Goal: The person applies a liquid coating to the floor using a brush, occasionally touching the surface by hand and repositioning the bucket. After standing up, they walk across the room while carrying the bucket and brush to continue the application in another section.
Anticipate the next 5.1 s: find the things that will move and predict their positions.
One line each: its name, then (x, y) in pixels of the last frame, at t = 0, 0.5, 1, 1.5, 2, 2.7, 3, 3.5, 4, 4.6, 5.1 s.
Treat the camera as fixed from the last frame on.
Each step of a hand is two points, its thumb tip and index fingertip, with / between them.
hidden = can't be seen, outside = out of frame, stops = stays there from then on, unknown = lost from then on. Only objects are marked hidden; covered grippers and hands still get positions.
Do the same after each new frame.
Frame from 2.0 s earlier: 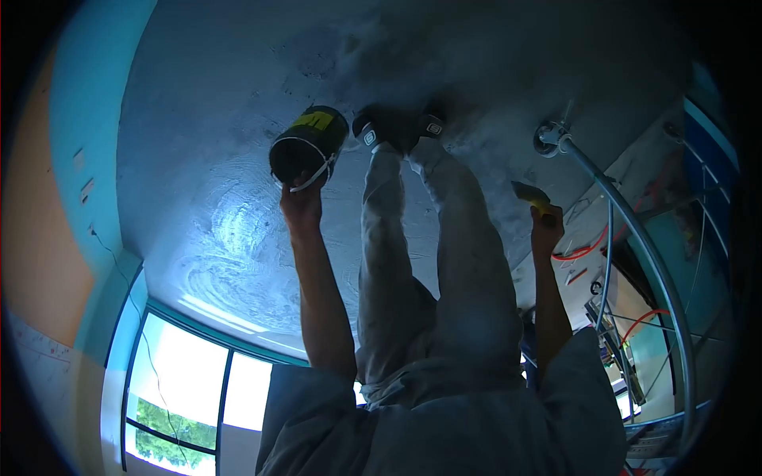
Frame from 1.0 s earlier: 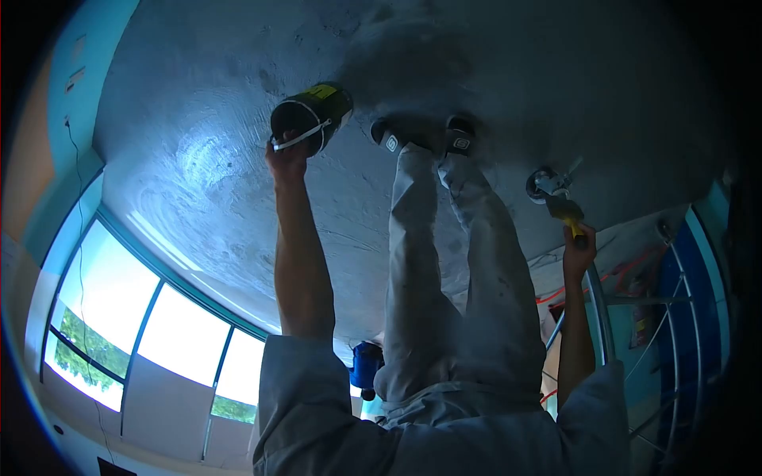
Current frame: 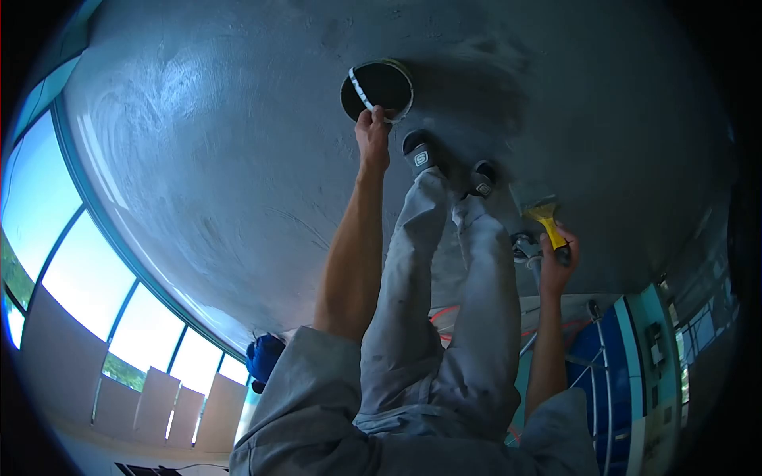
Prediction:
yellow-handled paint brush: (549, 225) (519, 167) (398, 116) (378, 102) (369, 111) (376, 103) (394, 90) (478, 14) (492, 18) (506, 33) outside
left hand: (377, 105)/(384, 110) (349, 145)/(330, 145) (471, 150)/(450, 122) (502, 145)/(503, 108) (509, 145)/(492, 111) (438, 118)/(405, 95) (342, 131)/(331, 101) (360, 111)/(356, 82) (379, 115)/(376, 78) (352, 138)/(344, 100) (349, 151)/(343, 111)
right hand: (545, 236)/(555, 229) (532, 188)/(542, 180) (417, 130)/(414, 114) (386, 113)/(377, 103) (374, 115)/(367, 103) (379, 109)/(371, 99) (398, 95)/(396, 79) (485, 14)/(491, 8) (507, 29)/(512, 26) (498, 21)/(500, 9) outside

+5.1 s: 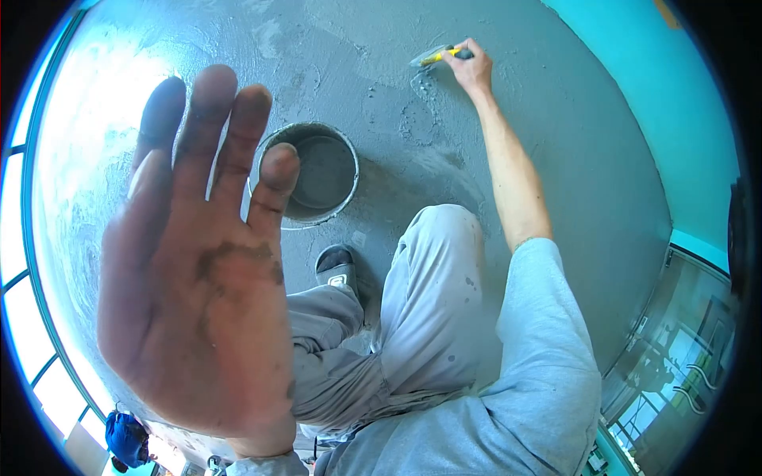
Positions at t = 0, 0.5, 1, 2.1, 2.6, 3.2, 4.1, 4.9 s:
yellow-handled paint brush: (439, 56) (516, 224) (415, 54) (454, 86) (305, 185) (345, 147) (493, 271) (490, 299)
left hand: (146, 212)/(182, 97) (73, 172)/(136, 64) (178, 204)/(227, 73) (186, 144)/(259, 33) (116, 159)/(131, 104) (99, 157)/(120, 97) (138, 139)/(187, 65) (158, 129)/(219, 59)
right hand: (443, 52)/(459, 51) (525, 226)/(535, 224) (417, 49)/(431, 45) (460, 84)/(471, 80) (302, 190)/(303, 168) (360, 148)/(376, 123) (490, 273)/(501, 270) (489, 301)/(499, 301)

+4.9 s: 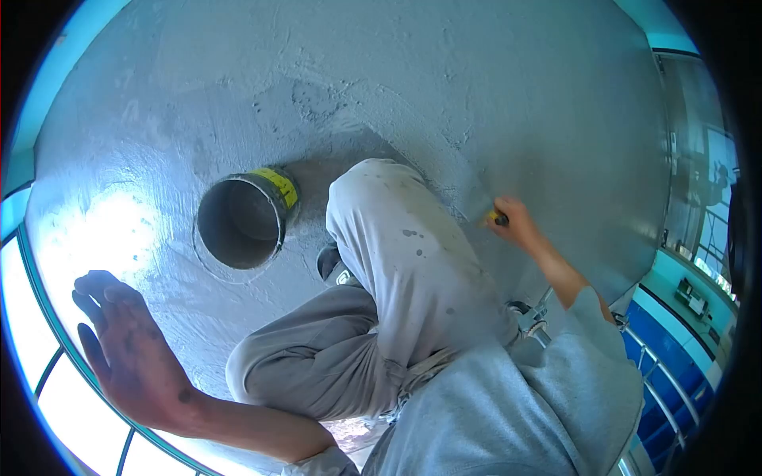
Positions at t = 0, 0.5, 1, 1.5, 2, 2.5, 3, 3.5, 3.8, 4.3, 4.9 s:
yellow-handled paint brush: (488, 213) (351, 63) (503, 190) (310, 71) (495, 231) (344, 77) (199, 242) (233, 240) (187, 201) (279, 113) (285, 104)
left hand: (87, 333)/(73, 285) (81, 297)/(71, 248) (78, 300)/(69, 256) (80, 286)/(72, 235) (77, 279)/(73, 234) (76, 284)/(76, 229) (77, 362)/(78, 364) (76, 368)/(76, 370) (78, 373)/(80, 377) (86, 364)/(89, 367) (92, 395)/(89, 394)
right hand: (488, 216)/(499, 210) (345, 71)/(355, 58) (501, 193)/(505, 186) (303, 77)/(314, 66) (492, 232)/(500, 226) (336, 82)/(349, 70) (215, 245)/(199, 231) (235, 245)/(223, 236) (184, 189)/(192, 162) (291, 119)/(295, 106) (272, 100)/(277, 84)

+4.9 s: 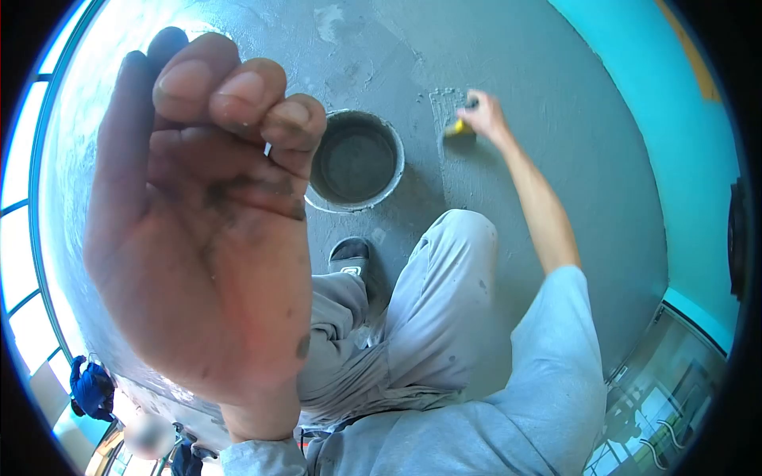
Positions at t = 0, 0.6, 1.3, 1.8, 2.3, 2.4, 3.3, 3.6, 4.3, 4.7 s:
yellow-handled paint brush: (461, 126) (461, 93) (460, 61) (500, 281) (448, 71) (449, 91) (395, 161) (345, 163) (457, 86) (428, 74)
left hand: (129, 86)/(160, 63) (88, 115)/(100, 103) (170, 128)/(191, 127) (124, 128)/(111, 134) (293, 78)/(335, 68) (259, 90)/(288, 71) (200, 22)/(230, 15) (173, 38)/(202, 26) (187, 36)/(215, 26) (95, 152)/(100, 141)
right hand: (459, 114)/(471, 109) (478, 228)/(488, 224) (463, 58)/(479, 55) (493, 282)/(504, 280) (448, 68)/(460, 64) (452, 89)/(465, 87) (406, 177)/(423, 161) (340, 170)/(340, 153) (468, 73)/(493, 83) (427, 60)/(447, 63)

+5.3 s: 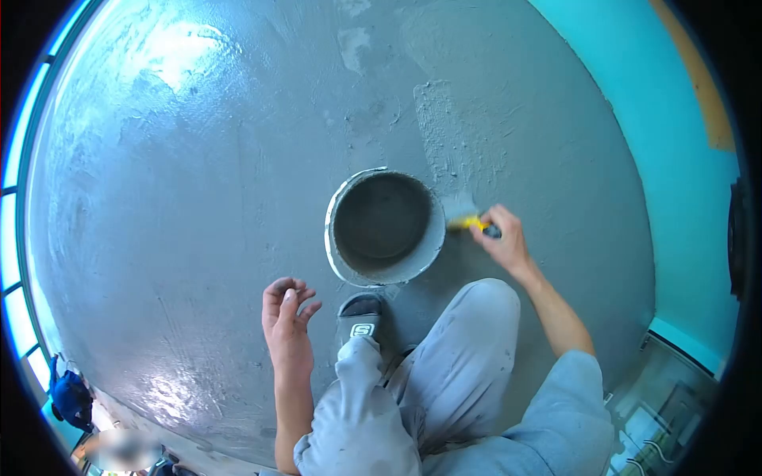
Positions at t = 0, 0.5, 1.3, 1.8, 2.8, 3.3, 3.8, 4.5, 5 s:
yellow-handled paint brush: (468, 220) (434, 54) (457, 167) (438, 105) (402, 246) (440, 236) (520, 270) (469, 342) (478, 319)
left hand: (288, 292)/(292, 281) (321, 255)/(327, 240) (327, 263)/(333, 249) (331, 274)/(338, 257) (333, 262)/(326, 245) (335, 262)/(330, 244) (335, 259)/(335, 241) (385, 316)/(366, 278) (460, 425)/(466, 408)
right hand: (476, 227)/(488, 222) (431, 40)/(445, 34) (455, 151)/(465, 144) (445, 111)/(458, 107) (407, 262)/(403, 243) (449, 248)/(461, 231) (537, 286)/(550, 282) (467, 374)/(475, 367) (475, 338)/(484, 327)

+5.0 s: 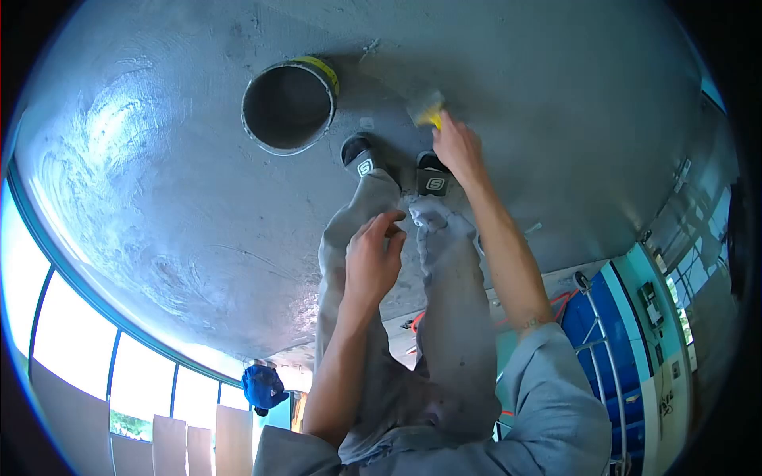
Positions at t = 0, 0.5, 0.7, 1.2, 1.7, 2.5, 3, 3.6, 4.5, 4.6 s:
dark bucket with yellow label: (290, 104) (290, 104) (290, 104) (291, 105) (289, 108) (290, 106) (292, 105) (332, 124) (448, 224) (445, 221)
yellow-handled paint brush: (430, 113) (454, 132) (474, 158) (355, 49) (494, 175) (370, 44) (491, 166) (455, 194) (494, 273) (503, 287)
left hand: (399, 232)/(399, 214) (388, 246)/(387, 235) (336, 205)/(331, 192) (271, 153)/(265, 144) (281, 154)/(280, 141) (281, 156)/(277, 142) (288, 156)/(277, 135) (319, 176)/(309, 156) (417, 261)/(419, 243) (415, 260)/(416, 240)
right hand: (437, 132)/(443, 117) (465, 156)/(468, 142) (481, 176)/(485, 164) (370, 65)/(375, 51) (497, 182)/(500, 175) (380, 61)/(383, 45) (496, 183)/(500, 174) (473, 246)/(482, 222) (488, 299)/(494, 286) (496, 314)/(506, 299)

